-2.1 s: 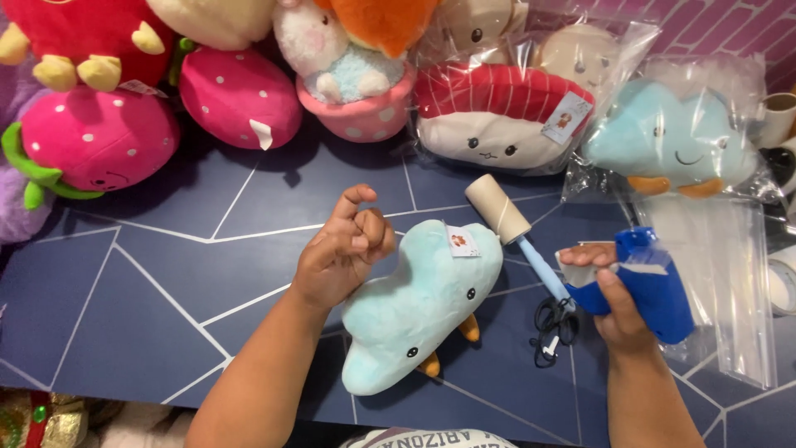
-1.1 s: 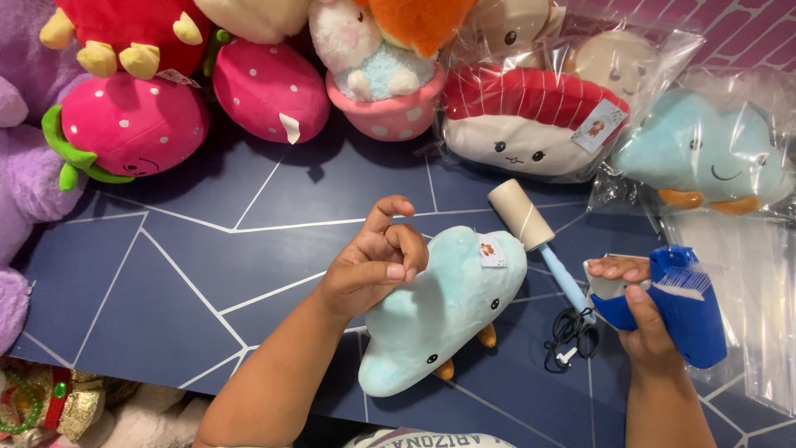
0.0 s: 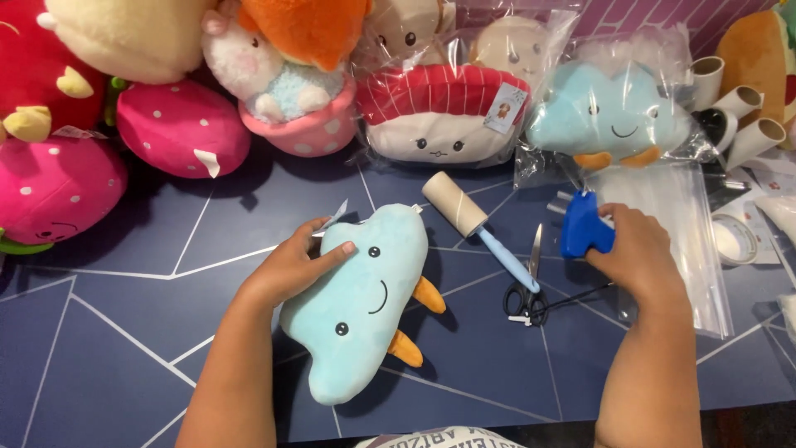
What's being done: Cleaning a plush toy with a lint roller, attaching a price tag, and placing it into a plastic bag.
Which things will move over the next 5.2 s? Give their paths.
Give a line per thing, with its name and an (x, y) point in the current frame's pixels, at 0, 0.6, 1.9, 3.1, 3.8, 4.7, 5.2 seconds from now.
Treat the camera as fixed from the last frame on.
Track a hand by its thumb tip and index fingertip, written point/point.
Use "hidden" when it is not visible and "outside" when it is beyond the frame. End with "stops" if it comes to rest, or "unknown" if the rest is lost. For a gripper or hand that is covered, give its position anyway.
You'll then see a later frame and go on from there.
light blue cloud plush toy: (358, 299) (392, 324) (391, 350) (375, 355) (361, 308) (386, 276) (393, 274)
blue tagging gun: (583, 227) (554, 232) (550, 241) stops
left hand: (353, 245)/(326, 217) (393, 307)/(363, 212) (391, 284)/(389, 284) (386, 331)/(375, 255) (340, 255)/(339, 215) (342, 321)/(336, 244) (339, 314)/(343, 240)
right hand: (588, 251)/(601, 213) (564, 247)/(570, 214) (400, 294)/(399, 274) (396, 297)/(388, 263) (411, 311)/(405, 233) (442, 309)/(447, 234) (493, 247)/(492, 219)

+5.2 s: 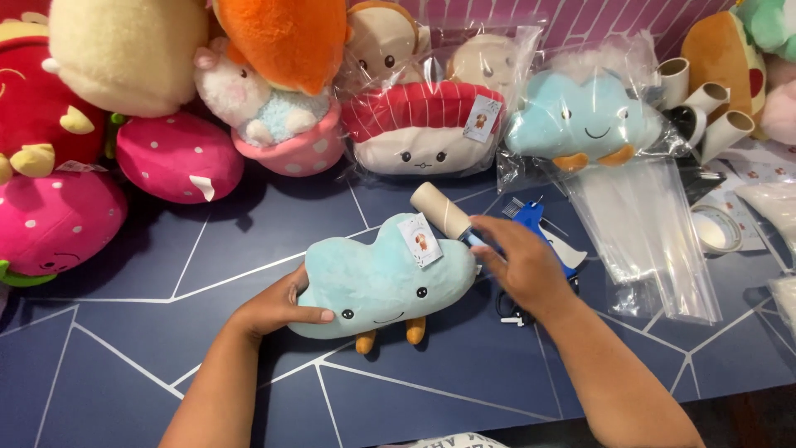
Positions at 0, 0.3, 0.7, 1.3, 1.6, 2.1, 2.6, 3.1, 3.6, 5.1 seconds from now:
light blue cloud plush toy: (386, 280) (384, 284) (384, 283) (376, 275) (383, 261) (373, 255) stops
clear plastic bag: hidden hidden (645, 236) (702, 198) (359, 353) (315, 352) (290, 379) (307, 411) (386, 398) (246, 372)
left hand: (336, 324)/(337, 253) (332, 319)/(341, 260) (336, 318)/(343, 260) (328, 293)/(330, 247) (313, 275)/(304, 228) (117, 438)/(197, 304) (212, 389)/(191, 348) outside/(178, 441) (306, 354)/(306, 324) (208, 380)/(180, 348)
right hand: (480, 247)/(478, 221) (618, 223)/(664, 206) (654, 208)/(660, 227) (760, 309)/(748, 290) outside/(481, 447) (407, 299)/(411, 281) outside/(330, 421) (372, 345)/(343, 334) (389, 383)/(337, 340) (362, 367)/(353, 360)

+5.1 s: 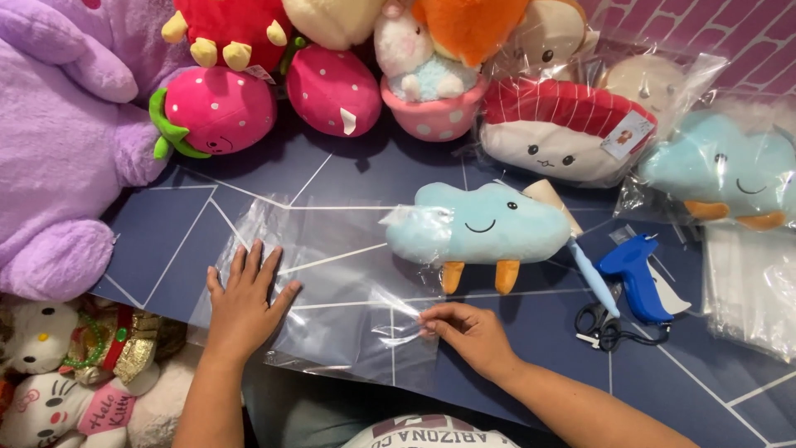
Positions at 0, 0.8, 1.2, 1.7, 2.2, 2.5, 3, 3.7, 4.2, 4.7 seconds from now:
light blue cloud plush toy: (478, 225) (478, 225) (477, 229) (472, 234) (480, 232) (468, 230) (430, 264) (428, 268) (415, 273) (412, 282)
clear plastic bag: (330, 289) (243, 250) (300, 250) (287, 240) (303, 222) (303, 217) (321, 216) (342, 215) (341, 213) (328, 228)
left hand: (297, 283)/(281, 249) (196, 321)/(186, 296) (299, 348)/(277, 309) (331, 330)/(324, 297) (325, 295)/(341, 283) (340, 283)/(341, 245) (352, 293)/(371, 253) (360, 293)/(341, 251) (336, 301)/(344, 268) (372, 327)/(371, 282)
right hand: (428, 324)/(422, 316) (456, 313)/(449, 304) (478, 276)/(494, 238) (474, 283)/(483, 245) (489, 304)/(498, 225) (489, 289)/(493, 231) (460, 314)/(453, 280) (490, 229)/(483, 202) (460, 280)/(441, 232) (452, 281)/(438, 228)

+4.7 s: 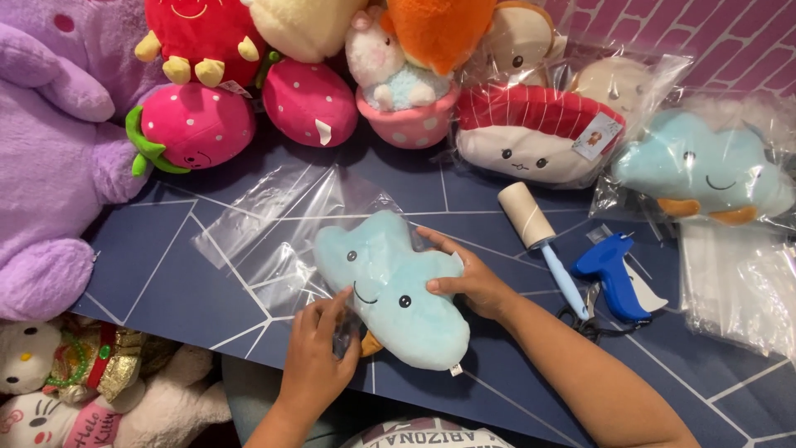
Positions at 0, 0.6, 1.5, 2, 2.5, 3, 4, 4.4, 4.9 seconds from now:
light blue cloud plush toy: (391, 289) (392, 288) (386, 252) (378, 248) (379, 245) (372, 247) (357, 232) (340, 239) (341, 239)
clear plastic bag: (305, 239) (323, 228) (355, 220) (349, 221) (348, 221) (342, 223) (343, 222) (335, 246) (345, 251)
left hand: (353, 336)/(349, 290) (346, 324)/(349, 293) (366, 320)/(347, 285) (354, 313)/(352, 290) (378, 309)/(371, 280) (401, 323)/(369, 277) (336, 310)/(331, 295) (383, 339)/(394, 321) (361, 292)/(352, 256)
right hand: (427, 286)/(416, 234) (426, 275)/(420, 239) (440, 291)/(440, 218) (426, 270)/(434, 220) (437, 259)/(439, 223) (422, 256)/(431, 232) (403, 305)/(413, 242) (404, 292)/(408, 256) (442, 252)/(432, 245)

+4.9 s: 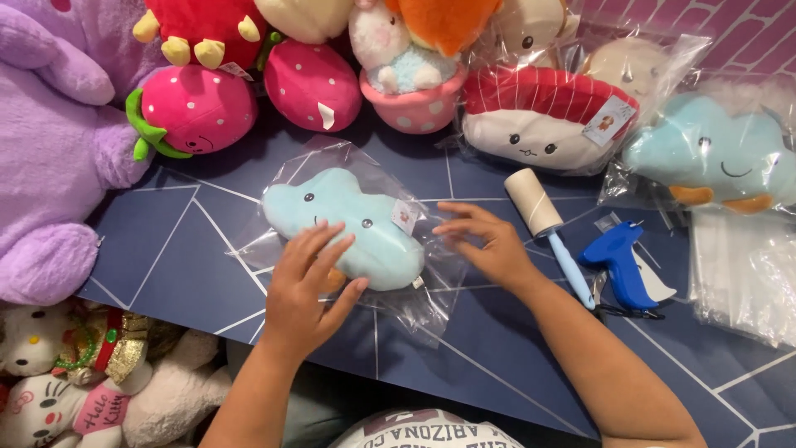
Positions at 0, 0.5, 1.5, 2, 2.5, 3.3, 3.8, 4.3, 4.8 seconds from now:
light blue cloud plush toy: (345, 227) (349, 232) (391, 195) (414, 228) (411, 243) (405, 250) stops
clear plastic bag: (348, 239) (370, 233) (400, 172) (408, 250) (411, 273) stops
left hand: (365, 281)/(355, 244) (381, 267)/(376, 229) (350, 116)/(350, 117) (338, 237)/(340, 229) (369, 381)/(362, 382) (345, 383)/(336, 386) (357, 386)/(363, 368) (345, 385)/(351, 378) (350, 383)/(350, 371)
right hand: (446, 241)/(437, 234) (517, 233)/(522, 260) (521, 184)/(518, 184) (493, 322)/(477, 319) (491, 360)/(491, 361) (503, 368)/(498, 360) (506, 376)/(502, 369) (524, 366)/(509, 359) (510, 362)/(506, 353)

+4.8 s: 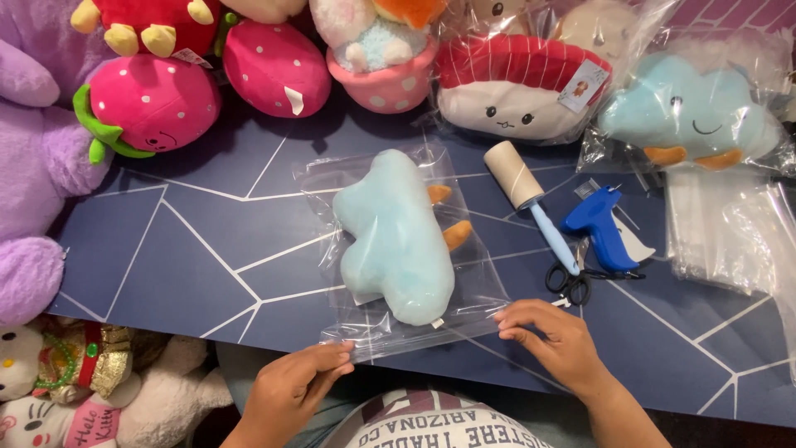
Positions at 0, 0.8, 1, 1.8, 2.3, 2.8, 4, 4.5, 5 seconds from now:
left hand: (347, 371)/(346, 360) (342, 377)/(357, 357) (350, 380)/(352, 359) (342, 359)/(340, 353) (333, 350)/(340, 356) (317, 328)/(322, 344) (406, 299)/(411, 288) stops
right hand: (504, 334)/(500, 326) (512, 327)/(486, 323) (492, 342)/(489, 326) (495, 322)/(490, 317) (494, 317)/(490, 320) (481, 310)/(477, 322) (481, 303)/(481, 316) (600, 261)/(599, 246) outside

